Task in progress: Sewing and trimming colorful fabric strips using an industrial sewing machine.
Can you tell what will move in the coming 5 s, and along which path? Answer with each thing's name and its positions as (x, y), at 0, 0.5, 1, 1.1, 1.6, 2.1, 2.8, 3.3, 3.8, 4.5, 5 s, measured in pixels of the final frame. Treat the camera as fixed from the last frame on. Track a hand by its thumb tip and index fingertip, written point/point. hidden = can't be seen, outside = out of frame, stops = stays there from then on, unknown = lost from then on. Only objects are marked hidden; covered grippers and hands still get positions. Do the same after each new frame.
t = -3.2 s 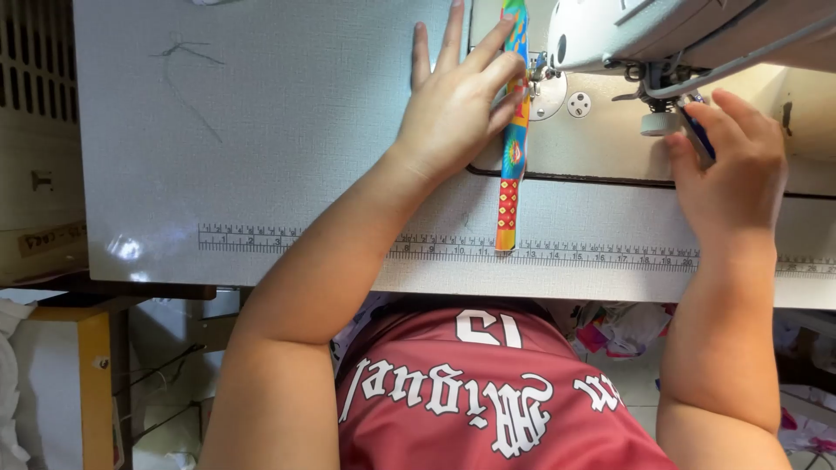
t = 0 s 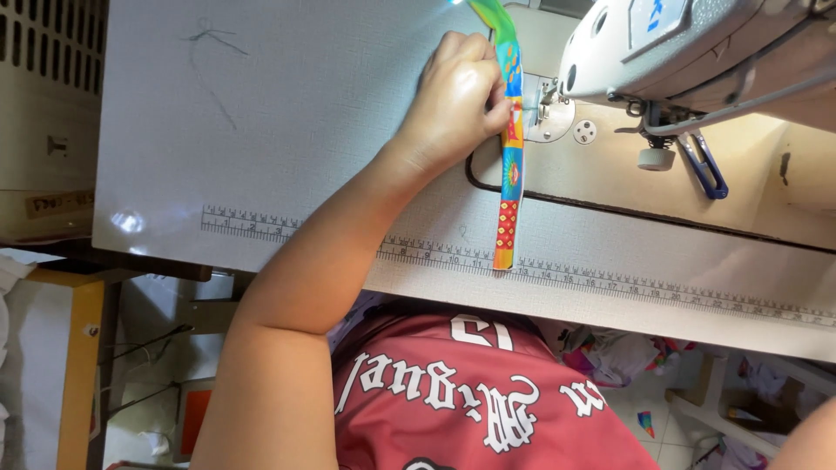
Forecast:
colorful patterned fabric strip: (513, 98) (490, 92) (481, 88) (486, 92) (496, 118) (529, 140) (495, 152) (476, 149) (472, 142) (473, 128) (470, 136)
blue-handled thread snips: (703, 163) (703, 163) (703, 163) (703, 163) (703, 163) (703, 163) (703, 163) (703, 155) (682, 184) (502, 163) (496, 156)
left hand: (505, 100)/(491, 101) (484, 106)/(469, 105) (479, 105)/(469, 83) (474, 113)/(487, 82) (479, 95)/(478, 91) (483, 92)/(445, 87) (506, 90)/(454, 88) (476, 118)/(477, 105) (471, 127)/(489, 123) (476, 123)/(484, 115) (475, 121)/(482, 113)

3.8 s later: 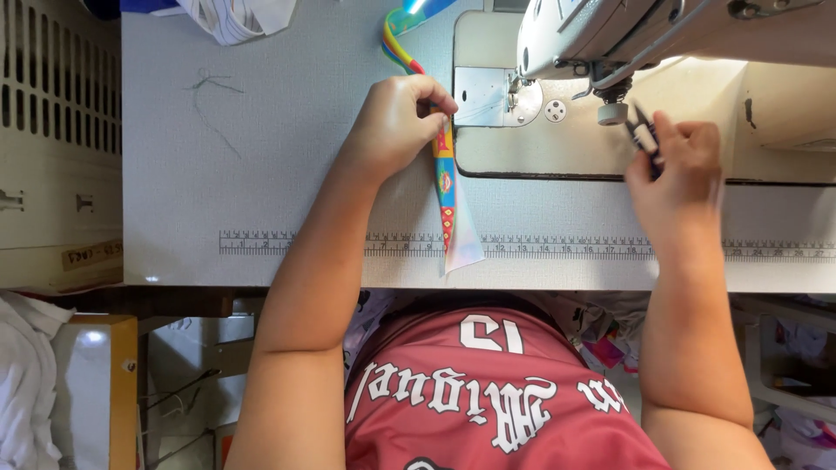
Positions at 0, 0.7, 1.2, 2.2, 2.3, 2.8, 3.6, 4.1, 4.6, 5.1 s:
colorful patterned fabric strip: (444, 133) (441, 120) (440, 127) (399, 87) (402, 86) (403, 85) (379, 37) (388, 82) (425, 95) (435, 90)
blue-handled thread snips: (647, 141) (475, 148) (467, 141) (652, 130) (652, 130) (652, 128) (658, 120) (662, 136) stops
left hand: (441, 120)/(456, 113) (443, 115)/(448, 106) (442, 113)/(447, 104) (477, 116)/(498, 108) (482, 120)/(496, 120) (488, 114)/(503, 102) (434, 82)/(460, 47) (404, 87)/(376, 91) (423, 72)/(424, 60) (436, 72)/(443, 56)
right hand: (627, 145)/(661, 113) (473, 129)/(469, 147) (467, 134)/(471, 153) (641, 131)/(666, 102) (642, 131)/(666, 103) (641, 132)/(665, 104) (651, 123)/(690, 90) (437, 260)/(459, 229) (508, 210)/(504, 189) (457, 158)/(454, 164)

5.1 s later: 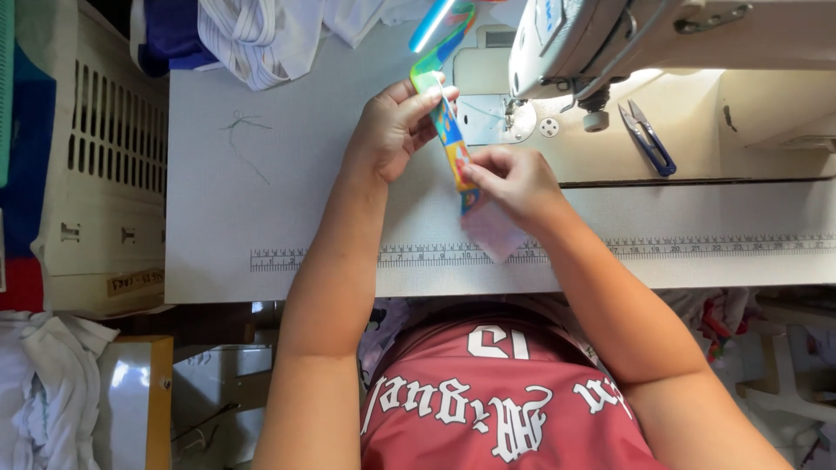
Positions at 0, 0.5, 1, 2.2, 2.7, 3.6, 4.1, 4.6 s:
colorful patterned fabric strip: (439, 111) (450, 146) (459, 147) (431, 153) (483, 171) (448, 179) (426, 132) (451, 126)
left hand: (439, 96)/(444, 83) (382, 69)/(396, 64) (304, 59)/(321, 50) (512, 185)/(504, 189) (487, 217)/(471, 162) (402, 188)/(417, 166) (361, 95)/(376, 63) (493, 210)/(504, 162)
right hand: (462, 168)/(459, 175) (566, 238)/(559, 243) (642, 231)/(631, 239) (660, 236)/(657, 234) (570, 222)/(572, 192) (630, 233)/(637, 228) (609, 230)/(615, 216) (552, 320)/(539, 292)

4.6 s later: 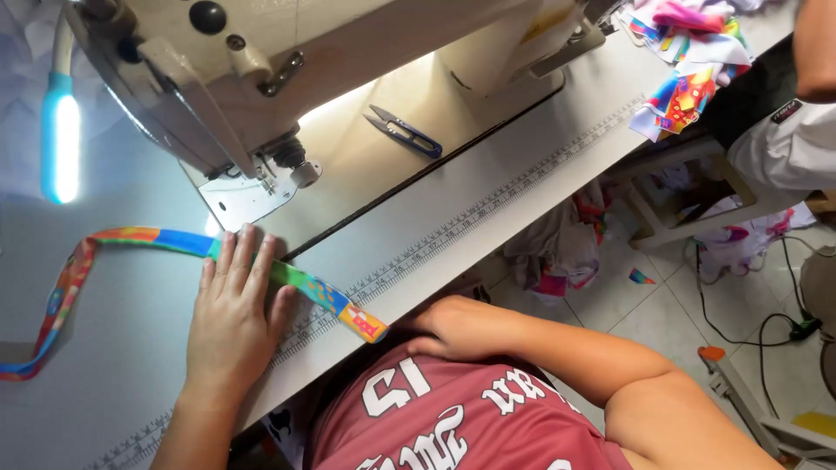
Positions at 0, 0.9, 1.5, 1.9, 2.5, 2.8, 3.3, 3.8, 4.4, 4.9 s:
colorful patterned fabric strip: (183, 242) (127, 215) (245, 241) (229, 233) (224, 227) (220, 223) (219, 221) (209, 196) (171, 187) (144, 196)
left hand: (290, 288)/(272, 239) (228, 234)/(184, 191) (266, 246)/(212, 207) (317, 292)/(298, 255) (312, 289)/(275, 245) (319, 274)/(260, 234) (318, 275)/(258, 233) (285, 242)/(244, 200) (269, 238)/(226, 198) (262, 226)/(245, 192)
right hand: (409, 350)/(392, 325) (390, 343)/(368, 319) (380, 326)/(370, 309) (385, 346)/(374, 322) (391, 322)/(380, 318) (392, 325)/(394, 314) (400, 318)/(390, 318) (371, 312)/(366, 306) (353, 311)/(347, 306) (375, 333)/(364, 328)

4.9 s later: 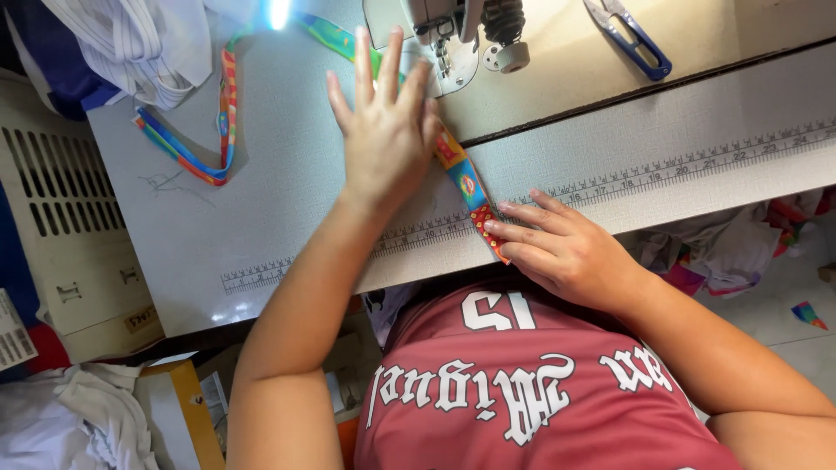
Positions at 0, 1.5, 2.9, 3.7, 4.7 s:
colorful patterned fabric strip: (340, 42) outside (438, 93) (436, 107) (435, 97)
left hand: (432, 109)/(427, 65) (436, 75)/(432, 23) (427, 79)/(422, 23) (468, 243)/(472, 201) (447, 180)/(449, 139)
right hand: (511, 261)/(501, 252) (499, 223)/(498, 219) (479, 233)/(475, 229) (472, 271)/(469, 231) (484, 269)/(476, 227)

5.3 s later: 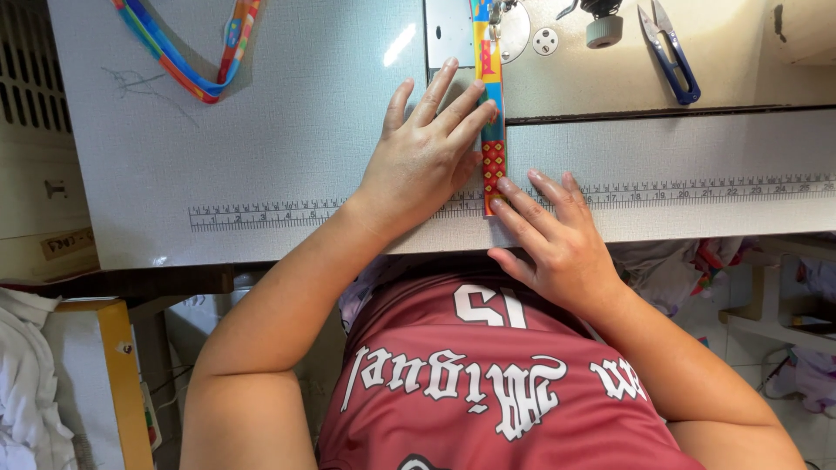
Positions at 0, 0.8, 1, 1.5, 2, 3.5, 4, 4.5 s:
colorful patterned fabric strip: (487, 59) (489, 55) (490, 54) (487, 48) (483, 46) (479, 15) outside outside
left hand: (470, 146)/(491, 109) (482, 141)/(482, 91) (484, 132)/(484, 82) (483, 106)/(482, 53) (474, 86)/(471, 38) unknown
right hand: (490, 249)/(495, 204) (481, 241)/(496, 188) (473, 234)/(492, 179) (455, 219)/(481, 158) (452, 203)/(478, 140) (470, 140)/(486, 69) (459, 131)/(488, 52) (454, 128)/(486, 52)

